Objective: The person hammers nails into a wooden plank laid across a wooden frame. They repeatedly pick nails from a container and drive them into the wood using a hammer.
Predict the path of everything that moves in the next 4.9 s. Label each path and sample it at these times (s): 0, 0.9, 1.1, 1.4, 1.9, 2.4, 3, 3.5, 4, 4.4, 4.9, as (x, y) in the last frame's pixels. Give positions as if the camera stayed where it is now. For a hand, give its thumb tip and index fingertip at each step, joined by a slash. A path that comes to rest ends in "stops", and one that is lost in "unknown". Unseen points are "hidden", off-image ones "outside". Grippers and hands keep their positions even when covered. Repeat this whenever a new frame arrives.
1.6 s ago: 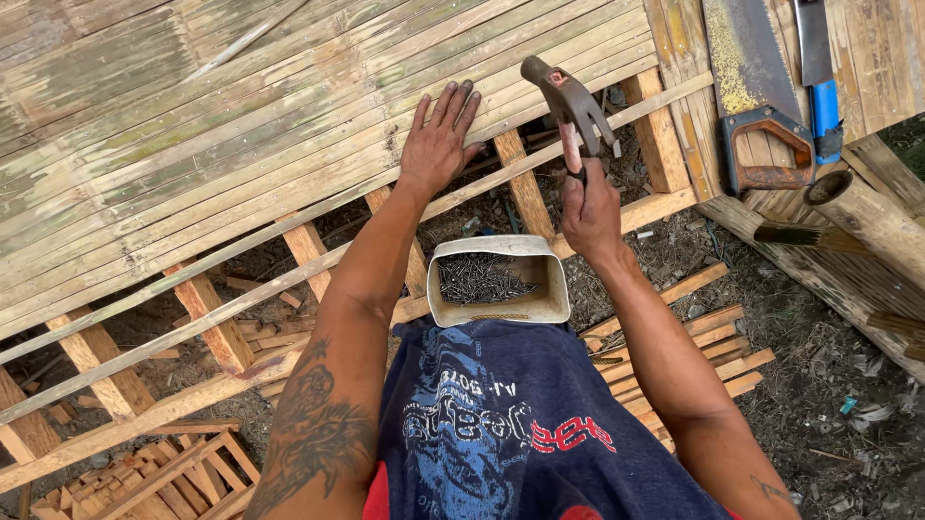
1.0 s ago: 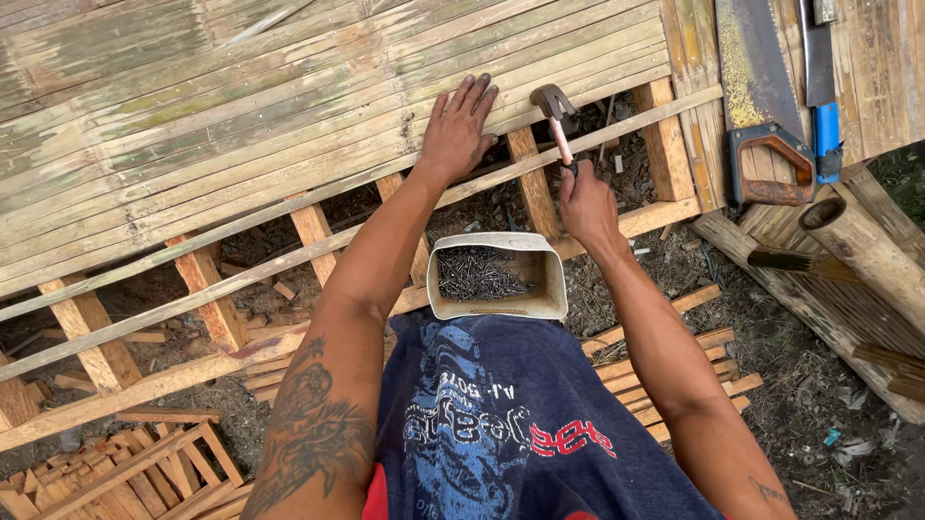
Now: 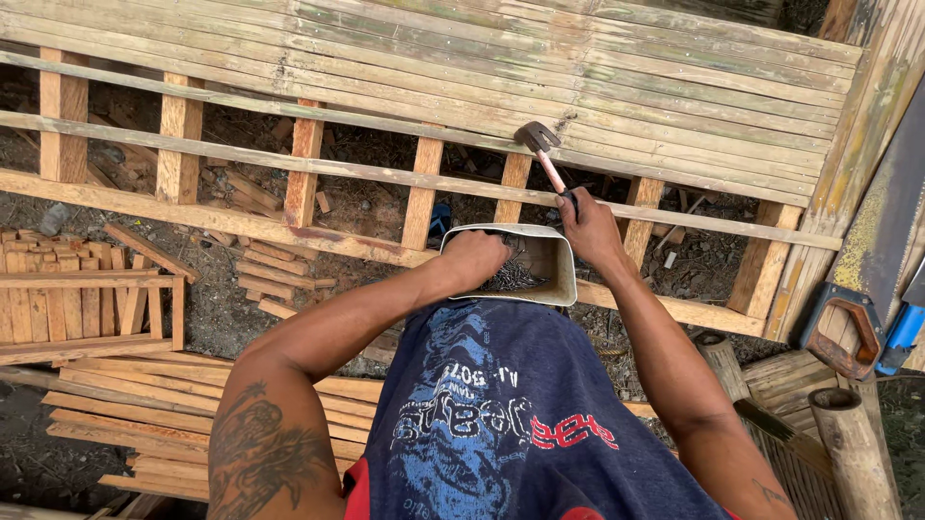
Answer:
claw hammer: (546, 159) (559, 151) (540, 145) (547, 137) (572, 122) (553, 157) (512, 160) (510, 159) (524, 151) (515, 141) (500, 140)
long greenish bamboo slat: (412, 127) (420, 136) (418, 133) (416, 133) (411, 130) (411, 136) (388, 139) (388, 139) (388, 139) (383, 129) (383, 131)
left hand: (498, 261)/(499, 261) (511, 147)/(510, 142) (511, 147)/(512, 136) (500, 148)/(505, 127) (489, 150)/(493, 112) (493, 147)/(497, 106) (484, 277)/(479, 280) (482, 265)/(484, 261) (475, 211)/(482, 196) (464, 137)/(463, 127) (471, 143)/(468, 127)
right hand: (558, 197)/(570, 206) (568, 190)/(574, 191) (565, 190)/(576, 191) (572, 183)/(584, 189) (572, 175)/(580, 169) (572, 183)/(586, 185) (531, 200)/(547, 203) (529, 199)/(545, 208) (538, 189)/(556, 196) (533, 179)/(551, 189) (530, 173)/(542, 172)

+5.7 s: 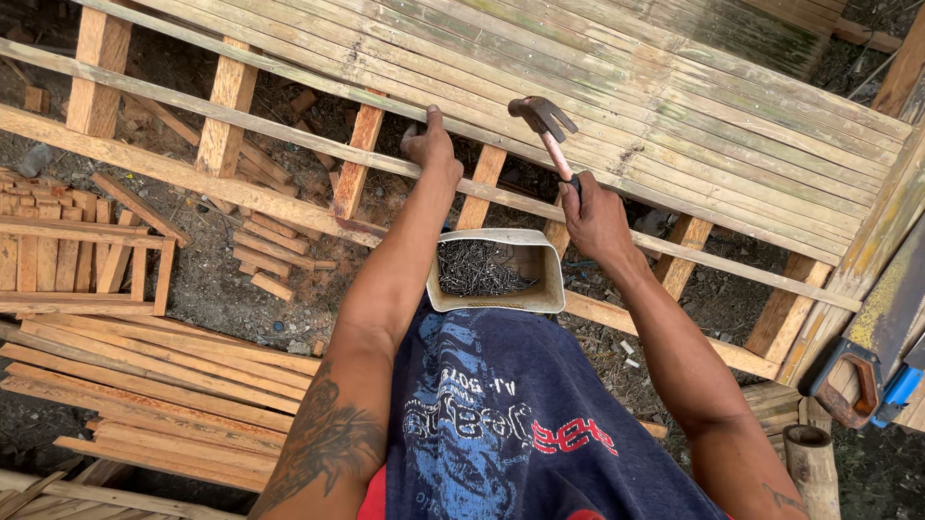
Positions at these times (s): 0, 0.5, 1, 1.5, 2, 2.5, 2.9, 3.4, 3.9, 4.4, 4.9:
claw hammer: (551, 137) (509, 140) (551, 174) (522, 161) (553, 118) (434, 159) (407, 141) (401, 128) (395, 97) (390, 118) (402, 88)
long greenish bamboo slat: (408, 110) (392, 104) (393, 106) (397, 107) (441, 123) (335, 128) (335, 128) (335, 128) (358, 121) (368, 120) (377, 124)
left hand: (431, 105)/(415, 126) (411, 89)/(415, 108) (419, 92)/(410, 118) (428, 95)/(415, 122) (441, 105)/(437, 107) (463, 277)/(466, 277) (456, 249)/(447, 255) (415, 236)/(420, 227) (374, 110)/(372, 100) (369, 117)/(371, 99) (357, 116)/(352, 88)
right hand: (562, 183)/(574, 191) (548, 189)/(562, 190) (551, 189)/(556, 178) (552, 178)/(563, 174) (565, 176)/(575, 186) (463, 186)/(485, 187) (436, 176)/(458, 176) (431, 165)/(453, 165) (423, 147)/(438, 144) (426, 146)/(442, 143) (430, 131)/(445, 129)

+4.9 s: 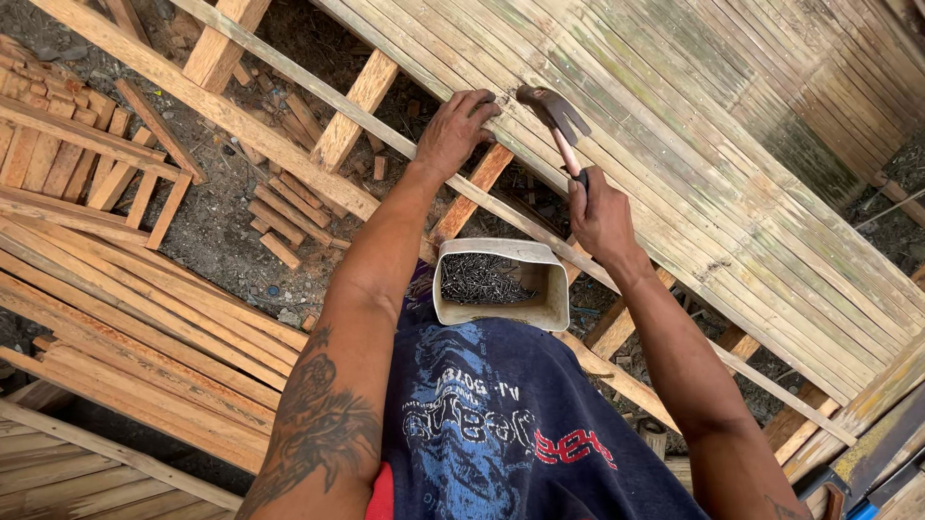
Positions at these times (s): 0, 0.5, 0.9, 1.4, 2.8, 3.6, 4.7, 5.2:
claw hammer: (562, 131) (610, 191) (564, 137) (564, 128) (444, 62) (436, 61) (455, 45) (621, 250)
long pale bamboo slat: (499, 208) (499, 208) (499, 208) (499, 208) (499, 208) (499, 208) (499, 208) (501, 244)
long greenish bamboo slat: (528, 153) (527, 148) (548, 155) (548, 155) (459, 104) (462, 102) (476, 117) (606, 204)
left hand: (488, 131)/(496, 106) (489, 130)/(495, 103) (517, 186)/(517, 181) (486, 257)/(480, 259) (407, 57)/(403, 48) (382, 21)/(376, 18) (366, 27)/(349, 25) (548, 286)/(573, 264)
right hand: (575, 178)/(583, 179) (577, 192)/(583, 189) (573, 184)/(585, 193) (583, 168)/(586, 160) (465, 112)/(474, 115) (466, 106)/(477, 115) (475, 110)/(492, 109) (612, 290)/(628, 283)

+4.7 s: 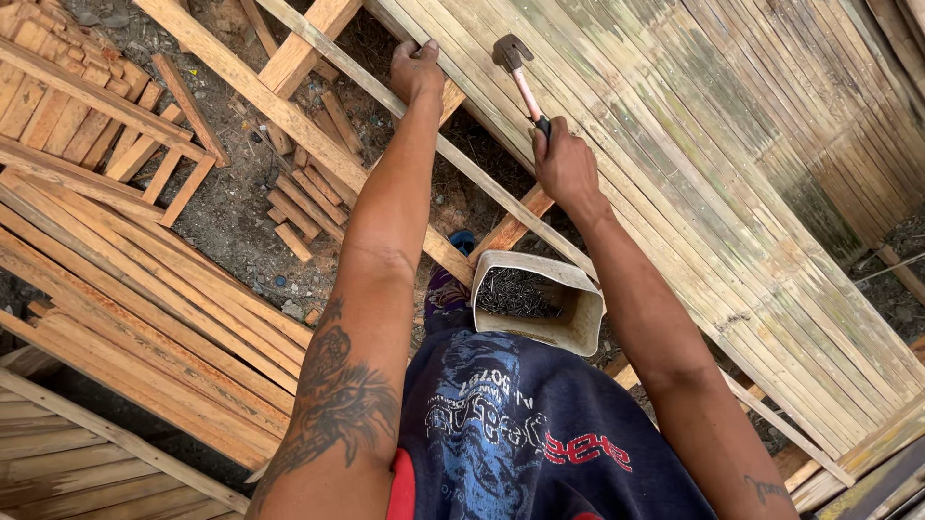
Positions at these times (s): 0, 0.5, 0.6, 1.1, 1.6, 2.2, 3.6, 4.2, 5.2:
claw hammer: (520, 78) (649, 286) (655, 292) (695, 326) (758, 402) (758, 403) (749, 413) (766, 445) (762, 403)
long pale bamboo slat: (513, 207) (516, 250) (529, 253) (653, 284) (656, 286) (681, 284) (738, 311) (700, 293) (704, 283)
long greenish bamboo slat: (517, 143) (639, 235) stops
left hand: (430, 50)/(412, 46) (578, 314)/(603, 296) (583, 309)/(604, 298) (625, 281)/(658, 268) (585, 391)/(581, 381) (651, 426)/(646, 425) (746, 384)/(755, 384) (706, 366)/(760, 369) (726, 352)/(767, 362)
right hand: (532, 140)/(546, 141) (637, 324)/(653, 318) (638, 329)/(649, 331) (666, 347)/(679, 347) (713, 394)/(712, 399) (727, 381)/(721, 388) (723, 431)/(720, 429) (740, 457)/(730, 451) (728, 419)/(716, 415)

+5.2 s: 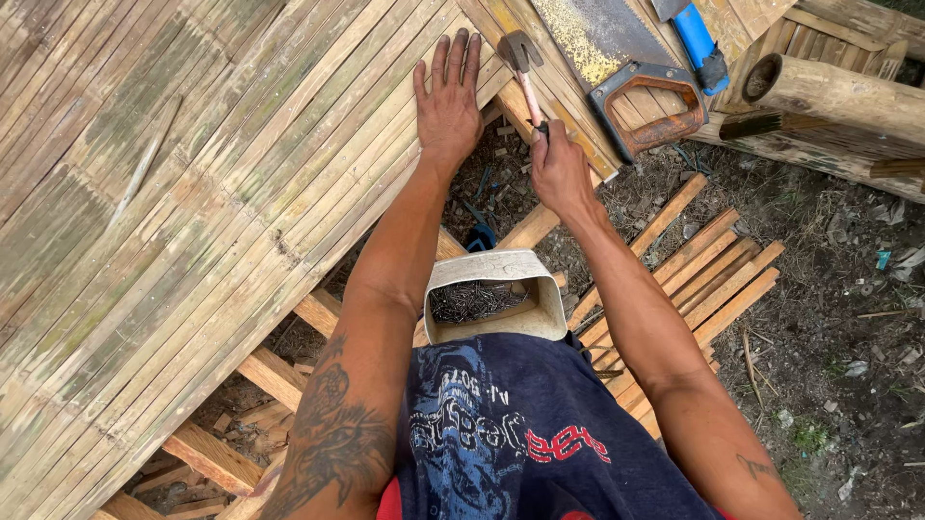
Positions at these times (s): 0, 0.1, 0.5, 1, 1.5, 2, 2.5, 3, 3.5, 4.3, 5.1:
claw hammer: (525, 77) (552, 70) (579, 125) (491, 139) (468, 169) (462, 161) (441, 185) (423, 173) (489, 183) (420, 216) (405, 248)
long pale bamboo slat: (311, 279) (309, 279) (315, 285) (312, 311) stops
left hand: (465, 103)/(473, 38) (466, 107)/(470, 41) (467, 112)/(468, 42) (495, 272)/(502, 266) (485, 307)/(485, 306) (474, 267)/(478, 251) (408, 187)/(401, 183) (407, 190)/(400, 184) (390, 210)/(368, 169) (491, 330)/(493, 322) (348, 280)/(343, 272)
right hand: (538, 151)/(541, 154) (547, 141)/(545, 132) (551, 147)/(558, 123) (519, 181)/(526, 181) (502, 201)/(509, 193) (493, 198)/(507, 188) (476, 214)/(475, 198) (484, 204)/(497, 197) (487, 219)/(481, 204) (461, 236)/(472, 225) (441, 264)/(457, 253)

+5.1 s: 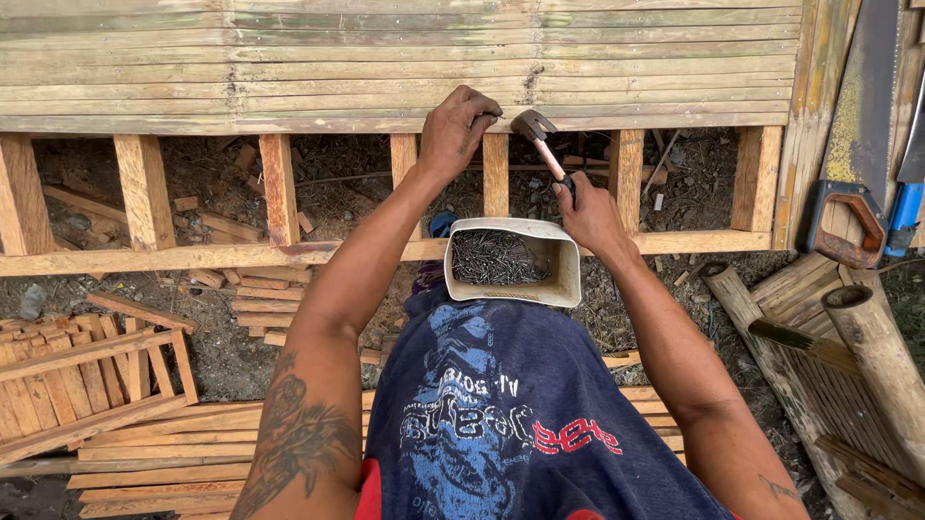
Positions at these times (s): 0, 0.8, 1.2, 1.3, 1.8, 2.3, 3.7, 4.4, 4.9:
claw hammer: (542, 146) (533, 122) (533, 128) (549, 104) (534, 130) (534, 130) (490, 94) (542, 97) (475, 110)
left hand: (494, 117)/(497, 108) (501, 115)/(500, 106) (475, 115)/(496, 76) (472, 118)/(495, 73) (472, 120)/(495, 70) (491, 258)/(493, 260) (446, 124)/(442, 115) (422, 116)/(432, 79) (420, 117)/(420, 66)
right hand: (557, 183)/(569, 189) (559, 160)/(564, 164) (556, 157)/(567, 164) (557, 153)/(565, 156) (552, 165)/(562, 164) (548, 172)/(564, 178) (515, 136)/(529, 135) (522, 137)/(525, 126) (509, 145)/(523, 146)

